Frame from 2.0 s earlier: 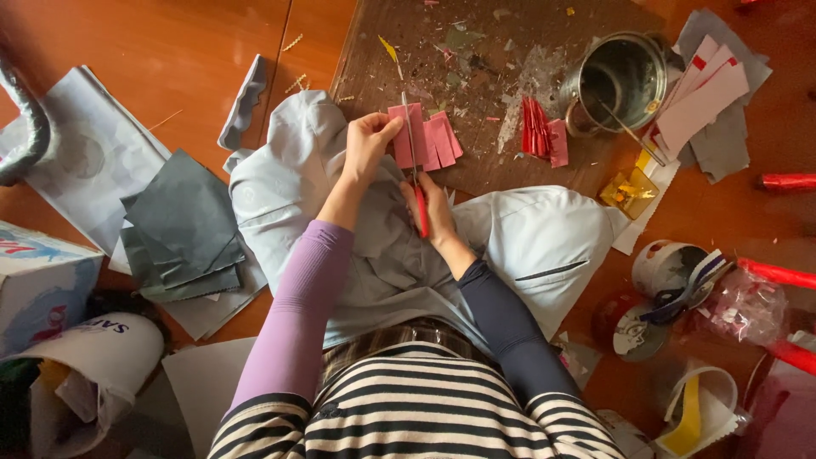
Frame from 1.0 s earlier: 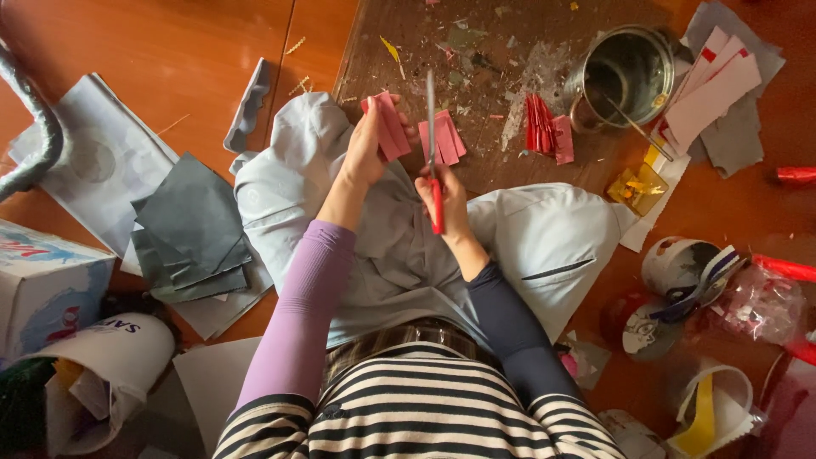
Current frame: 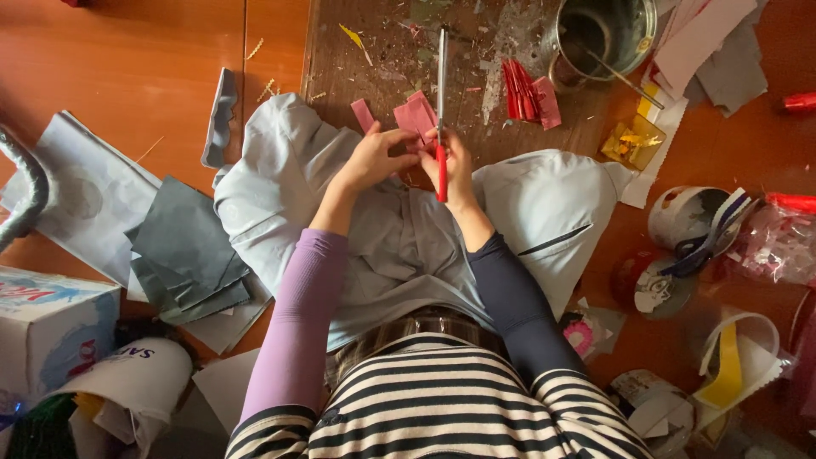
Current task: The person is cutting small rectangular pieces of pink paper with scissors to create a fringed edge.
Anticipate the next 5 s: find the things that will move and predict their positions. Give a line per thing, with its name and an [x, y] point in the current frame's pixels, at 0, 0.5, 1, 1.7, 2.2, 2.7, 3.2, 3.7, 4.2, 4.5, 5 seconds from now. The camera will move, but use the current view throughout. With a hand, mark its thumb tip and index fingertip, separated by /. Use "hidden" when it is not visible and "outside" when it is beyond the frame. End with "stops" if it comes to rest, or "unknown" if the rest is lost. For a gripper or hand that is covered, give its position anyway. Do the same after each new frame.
red-handled scissors: [441, 140] [422, 176] [422, 176] [421, 173] [423, 172] [423, 172] [421, 175] [417, 175] stops
pink paper strip: [414, 148] [394, 156] [398, 152] [399, 145] [401, 144] [405, 139] [403, 138] [403, 136] [406, 133] [409, 131] [414, 133]
left hand: [414, 154]/[410, 120] [397, 135]/[395, 151] [402, 151]/[404, 165] [401, 148]/[403, 158] [402, 147]/[403, 162] [401, 148]/[403, 160] [399, 147]/[401, 162] [396, 146]/[397, 161] stops
right hand: [421, 151]/[430, 134] [412, 182]/[416, 167] [424, 187]/[422, 175] [422, 186]/[420, 173] [419, 185]/[417, 172] [414, 184]/[413, 174] [410, 186]/[409, 179] [409, 184]/[411, 178] [406, 181]/[410, 177] [403, 182]/[403, 171] [402, 182]/[404, 172]

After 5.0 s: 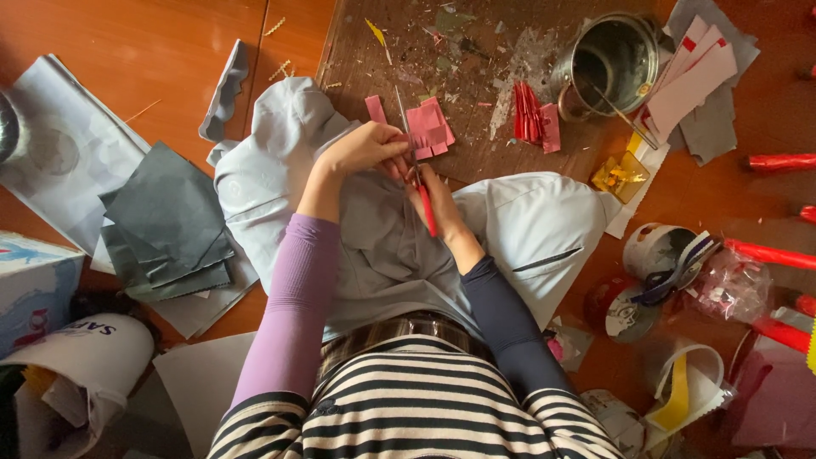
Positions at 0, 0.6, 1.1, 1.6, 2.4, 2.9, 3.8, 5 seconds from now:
red-handled scissors: [418, 177] [419, 176] [419, 176] [416, 176] [415, 176] [414, 174] [440, 158] [435, 160]
pink paper strip: [425, 138] [432, 136] [436, 135] [429, 133] [421, 131] [411, 122] [459, 99] [459, 99]
left hand: [408, 143]/[406, 159] [406, 141]/[408, 146] [406, 140]/[407, 142] [405, 139]/[401, 138] [402, 136]/[400, 136] [398, 130]/[397, 131] [364, 106]/[363, 114] [373, 101]/[364, 87]
right hand: [407, 185]/[409, 175] [408, 183]/[408, 177] [405, 185]/[407, 177] [404, 185]/[406, 176] [408, 185]/[408, 178] [410, 184]/[412, 175] [428, 162]/[435, 160] [424, 166]/[436, 172]

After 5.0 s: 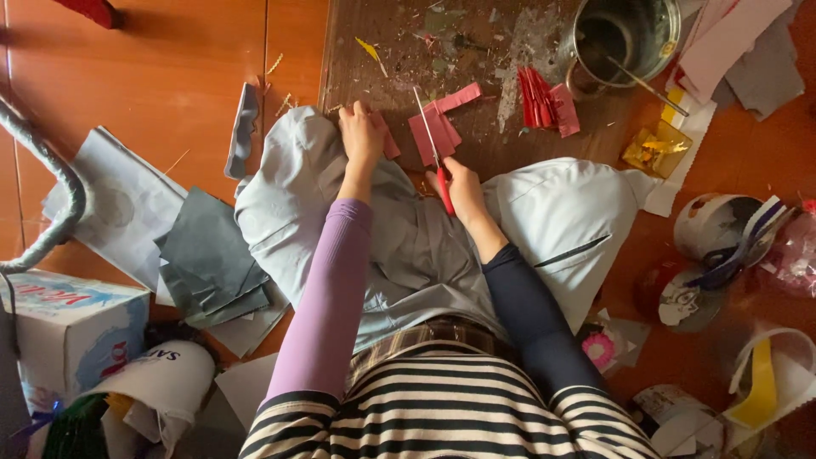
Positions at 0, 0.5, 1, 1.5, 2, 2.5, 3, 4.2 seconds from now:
red-handled scissors: [439, 163] [435, 165] [439, 164] [424, 180] stops
pink paper strip: [385, 135] [401, 123] [385, 138] [394, 155] [390, 166] [399, 156] stops
left hand: [375, 115]/[364, 104] [391, 102]/[389, 100] [367, 108]/[375, 105] [394, 143]/[394, 156] [398, 158]/[403, 170] [403, 155]/[401, 166] [405, 156]/[397, 169] [403, 159]/[404, 172]
right hand: [428, 172]/[441, 175] [426, 173]/[434, 166] [427, 174]/[432, 166] [411, 193]/[417, 176] [421, 194]/[420, 184] stops

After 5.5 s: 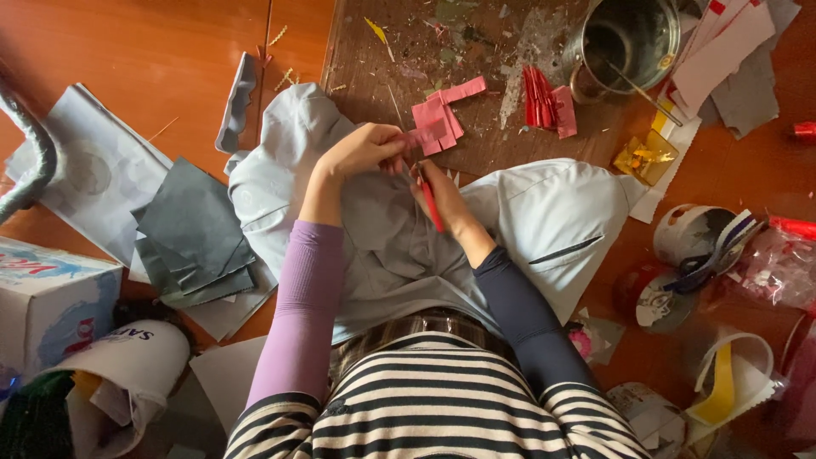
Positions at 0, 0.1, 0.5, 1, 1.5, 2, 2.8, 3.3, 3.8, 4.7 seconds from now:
red-handled scissors: [420, 175] [422, 173] [422, 174] [424, 172] [425, 172] [423, 173] [448, 149] [449, 141] [443, 144] [455, 134]
pink paper strip: [418, 135] [419, 135] [424, 134] [432, 131] [436, 130] [434, 128] [461, 96] [471, 98] stops
left hand: [406, 142]/[406, 155] [406, 142]/[407, 154] [407, 138]/[410, 148] [408, 139]/[409, 145] [409, 136]/[407, 139] [408, 134]/[406, 136] [434, 101]/[432, 105] [333, 71]/[326, 69] [328, 71]/[327, 67] [410, 112]/[402, 100]
right hand: [412, 182]/[413, 172] [413, 182]/[414, 174] [413, 183]/[413, 171] [413, 182]/[414, 174] [413, 181]/[413, 172] [412, 180]/[413, 172] [439, 155]/[437, 157] [440, 151]/[441, 150] [435, 152]/[442, 153] [441, 142]/[446, 146]

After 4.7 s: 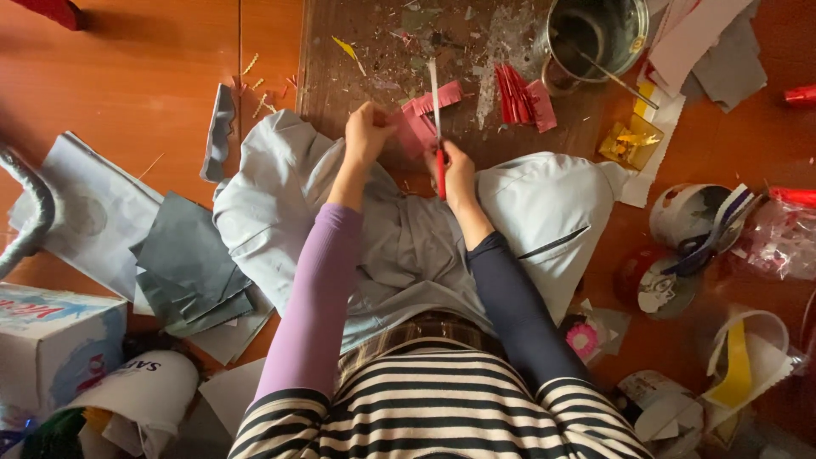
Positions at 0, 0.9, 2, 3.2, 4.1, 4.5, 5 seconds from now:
red-handled scissors: [440, 144] [453, 144] [396, 185] [407, 202] [409, 188] stops
pink paper strip: [404, 131] [407, 144] [348, 170] [365, 194] [391, 158] stops
left hand: [395, 128]/[386, 117] [377, 142]/[381, 134] [361, 147]/[362, 152] [378, 167]/[377, 171] [382, 153]/[383, 140] [384, 154]/[385, 146] [386, 153]/[387, 150]
right hand: [426, 153]/[432, 156] [425, 156]/[439, 136] [387, 200]/[390, 184] [401, 213]/[404, 204] [403, 201]/[406, 190] stops

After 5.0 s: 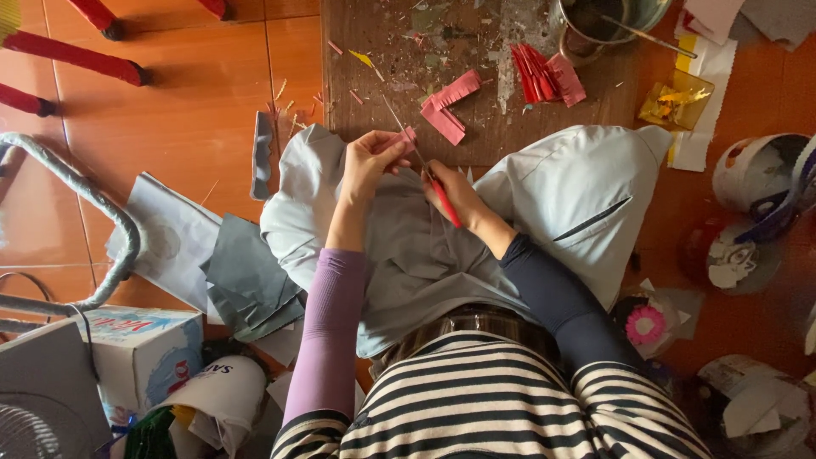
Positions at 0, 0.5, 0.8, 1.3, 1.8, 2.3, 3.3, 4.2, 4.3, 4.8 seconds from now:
pink paper strip: [399, 142] [397, 146] [400, 142] [403, 140] [408, 137] [410, 138] [417, 136] [420, 130] stops

